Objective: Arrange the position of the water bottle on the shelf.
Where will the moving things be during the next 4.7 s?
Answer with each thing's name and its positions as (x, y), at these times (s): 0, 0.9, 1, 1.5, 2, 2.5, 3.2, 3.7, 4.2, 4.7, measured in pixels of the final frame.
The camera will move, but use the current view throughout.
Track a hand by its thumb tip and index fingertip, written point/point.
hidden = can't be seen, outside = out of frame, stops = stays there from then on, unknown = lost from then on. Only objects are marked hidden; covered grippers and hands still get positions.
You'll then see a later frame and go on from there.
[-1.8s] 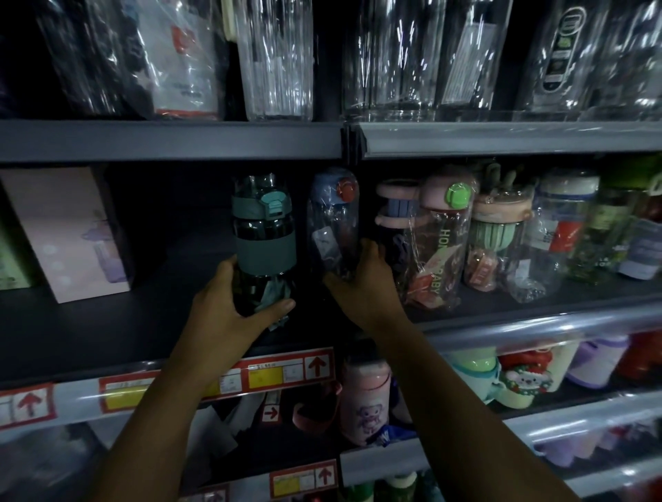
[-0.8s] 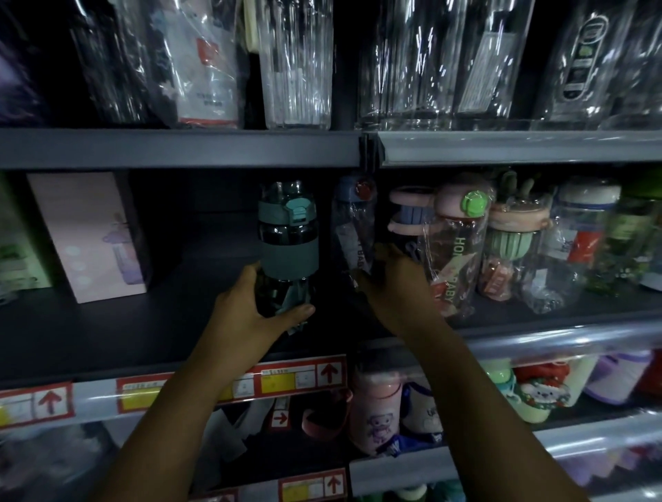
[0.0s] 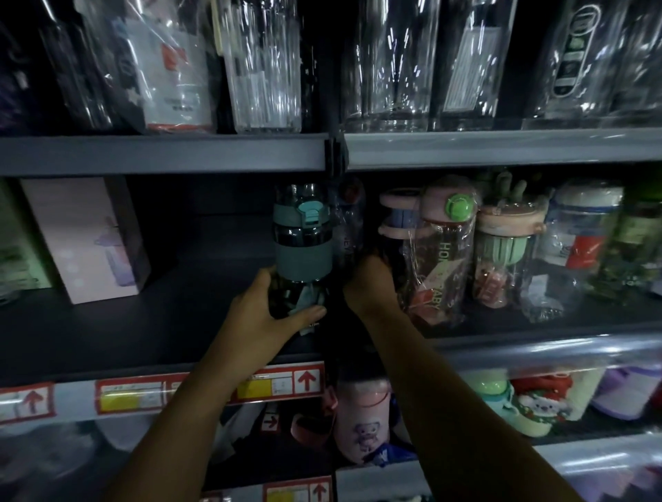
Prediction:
dark teal bottle with grip band: (303, 260) (343, 251) (345, 251) (351, 251) stops
pink Honey Baby bottle with green button: (443, 254) (443, 254) (443, 254) (441, 249) (495, 253) (554, 285) (560, 288) (554, 288) (553, 290) (555, 293)
pink-rimmed bottle with blue infuser: (398, 236) (398, 236) (398, 236) (398, 236) (398, 236) (404, 240) (417, 254) (422, 255) (410, 241) (408, 239)
left hand: (322, 311)/(295, 272) (345, 306)/(327, 276) (351, 303)/(333, 277) (364, 305)/(334, 280) (400, 307)/(400, 293) (433, 262)/(399, 254) (436, 296)/(414, 275) (450, 288)/(420, 286) (426, 268)/(400, 263) (426, 267)/(395, 262)
right hand: (350, 273)/(353, 262) (362, 295)/(360, 282) (367, 301)/(363, 289) (407, 284)/(456, 261) (471, 276)/(490, 273) (533, 327)/(557, 320) (542, 327)/(555, 314) (536, 325)/(550, 316) (535, 333)/(551, 317) (536, 337)/(550, 318)

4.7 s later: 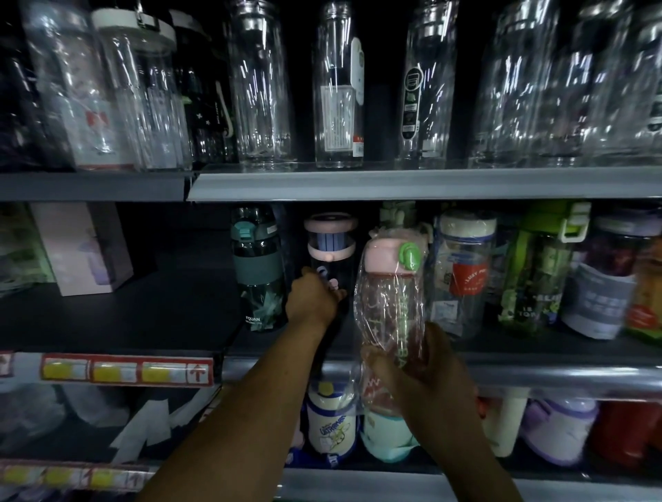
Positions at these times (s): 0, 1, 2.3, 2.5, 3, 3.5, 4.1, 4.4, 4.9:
pink Honey Baby bottle with green button: (391, 314) (324, 268) stops
pink-rimmed bottle with blue infuser: (331, 259) hidden hidden hidden hidden hidden hidden hidden (350, 252)
peach bunny-ear bottle with mint infuser: (400, 271) (400, 271) (400, 271) (400, 271) (400, 273) (388, 274) (402, 297) (463, 323) (498, 313)
dark bottle with pale green lid and white script: (398, 215) (398, 215) (398, 215) (398, 215) (398, 215) (398, 215) (398, 215) (398, 215) (397, 250)
left hand: (339, 285)/(316, 279) (296, 313)/(301, 289) (304, 312)/(305, 285) (333, 320)/(338, 297) (382, 282)/(400, 296) (354, 294)/(384, 298) (358, 330)/(370, 311) (397, 343)/(414, 332) (416, 293)/(377, 278)
right hand: (368, 352)/(385, 336) (295, 293)/(335, 280) (332, 312)/(335, 298) (385, 312)/(390, 299) (383, 321)/(420, 288) (367, 315)/(411, 279) (368, 345)/(408, 301) (414, 360)/(467, 330) (460, 349)/(504, 318)

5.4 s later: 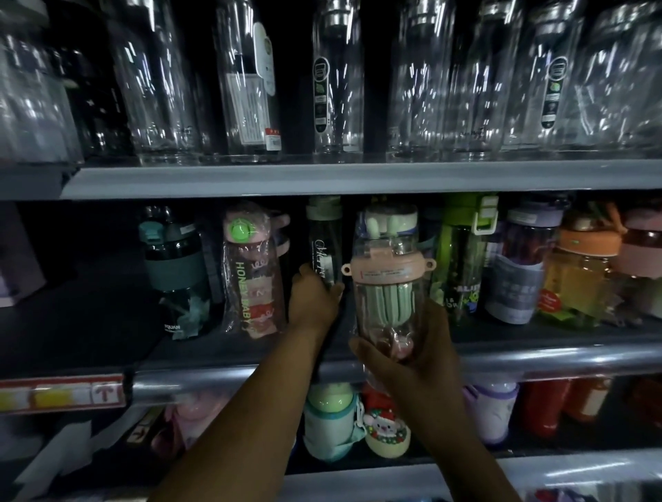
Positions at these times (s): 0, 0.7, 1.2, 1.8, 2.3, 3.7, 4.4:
peach bunny-ear bottle with mint infuser: (389, 302) (383, 299) (344, 297) (319, 302) (321, 282) (320, 276) (320, 276)
dark bottle with pale green lid and white script: (325, 245) (320, 245) (320, 211) stops
clear bottle with white lid and red label: (387, 225) (387, 225) (387, 225) (387, 225) (387, 225) (387, 225) (399, 266)
left hand: (341, 283)/(315, 275) (333, 288)/(314, 278) (341, 339)/(339, 309) (329, 359)/(307, 318) (313, 325)/(293, 281) (328, 323)/(324, 305) (348, 369)/(347, 361)
right hand: (356, 350)/(396, 295) (351, 351)/(386, 299) (386, 309)/(366, 290) (363, 320)/(344, 308) (346, 309)/(348, 292) (379, 304)/(397, 284) (370, 281)/(407, 269)

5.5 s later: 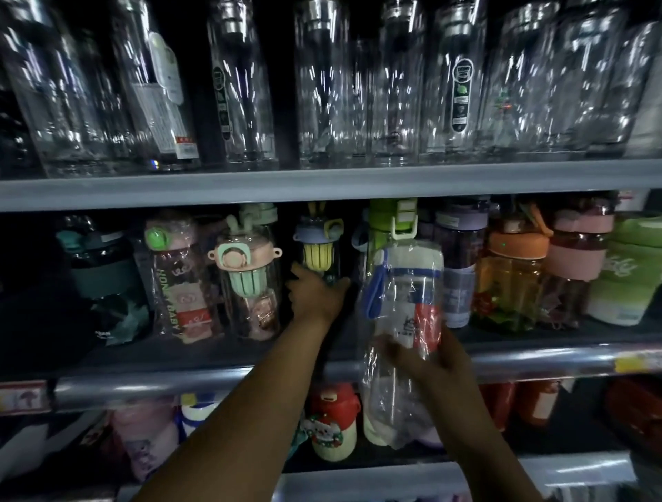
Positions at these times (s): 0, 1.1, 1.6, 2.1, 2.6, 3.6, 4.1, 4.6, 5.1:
clear bottle with white lid and red label: (403, 336) (383, 332) (380, 329) (354, 299) (330, 281) (320, 275) stops
tall lime green bottle with white latch: (392, 223) (392, 223) (392, 223) (392, 223) (392, 223) (392, 223) (392, 223) (385, 265) (396, 271)
left hand: (352, 279)/(299, 269) (337, 286)/(308, 273) (340, 291)/(306, 276) (347, 347)/(339, 310) (353, 332)/(335, 301) (315, 316)/(300, 271) (336, 342)/(336, 330) (333, 354)/(336, 357) (333, 350)/(337, 359)
right hand: (387, 348)/(391, 316) (364, 348)/(376, 313) (356, 343)/(370, 312) (378, 292)/(366, 275) (350, 303)/(358, 272) (321, 305)/(337, 274) (369, 297)/(409, 263) (368, 290)/(400, 269) (380, 291)/(402, 267)

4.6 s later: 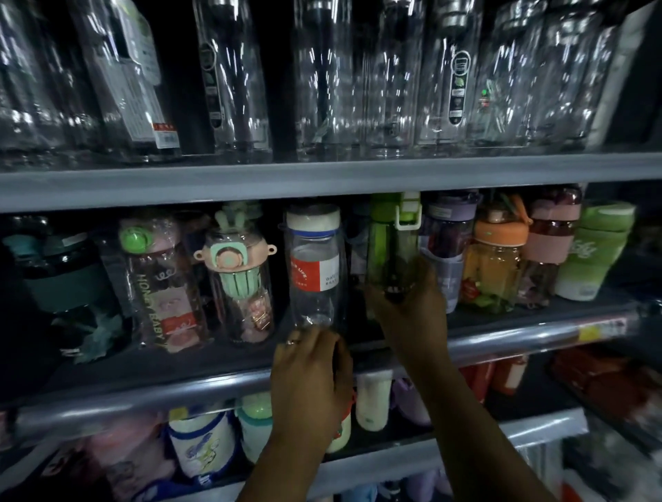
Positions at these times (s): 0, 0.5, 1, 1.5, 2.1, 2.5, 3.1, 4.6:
tall lime green bottle with white latch: (393, 259) (411, 266) (423, 267) (496, 333) (582, 318) (600, 321) (588, 328) (575, 309)
left hand: (336, 350)/(338, 352) (336, 346)/(339, 354) (338, 346)/(342, 349) (345, 341)/(345, 340) (394, 273)/(354, 263) (394, 274)/(350, 265) (402, 286)/(359, 266) (388, 273)/(350, 261)
right hand: (366, 283)/(395, 260) (379, 284)/(397, 259) (376, 274)/(388, 262) (428, 333)/(421, 309) (468, 338)/(470, 297) (479, 342)/(475, 302) (474, 350)/(466, 314) (457, 333)/(468, 291)

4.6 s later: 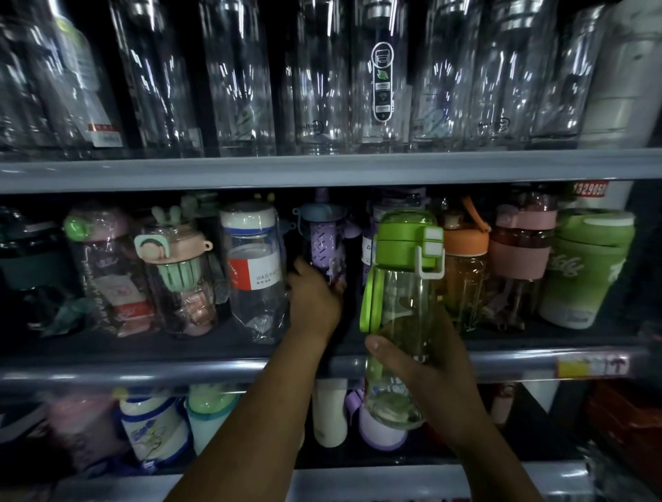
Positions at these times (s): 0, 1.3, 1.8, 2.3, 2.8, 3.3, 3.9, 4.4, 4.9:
tall lime green bottle with white latch: (402, 319) (385, 307) (327, 277) (322, 261) stops
left hand: (343, 279)/(307, 265) (324, 287)/(328, 294) (333, 324)/(319, 275) (322, 305)/(301, 257) (314, 308)/(304, 262) (311, 307)/(303, 257) (308, 302)/(297, 256) (312, 308)/(304, 268) (358, 341)/(353, 330)
right hand: (370, 345)/(392, 301) (375, 322)/(382, 285) (310, 268)/(317, 267) (309, 277)/(321, 253) (309, 284)/(326, 252) (310, 287)/(322, 255) (311, 289)/(330, 254) (311, 290)/(330, 253) (388, 297)/(414, 269)

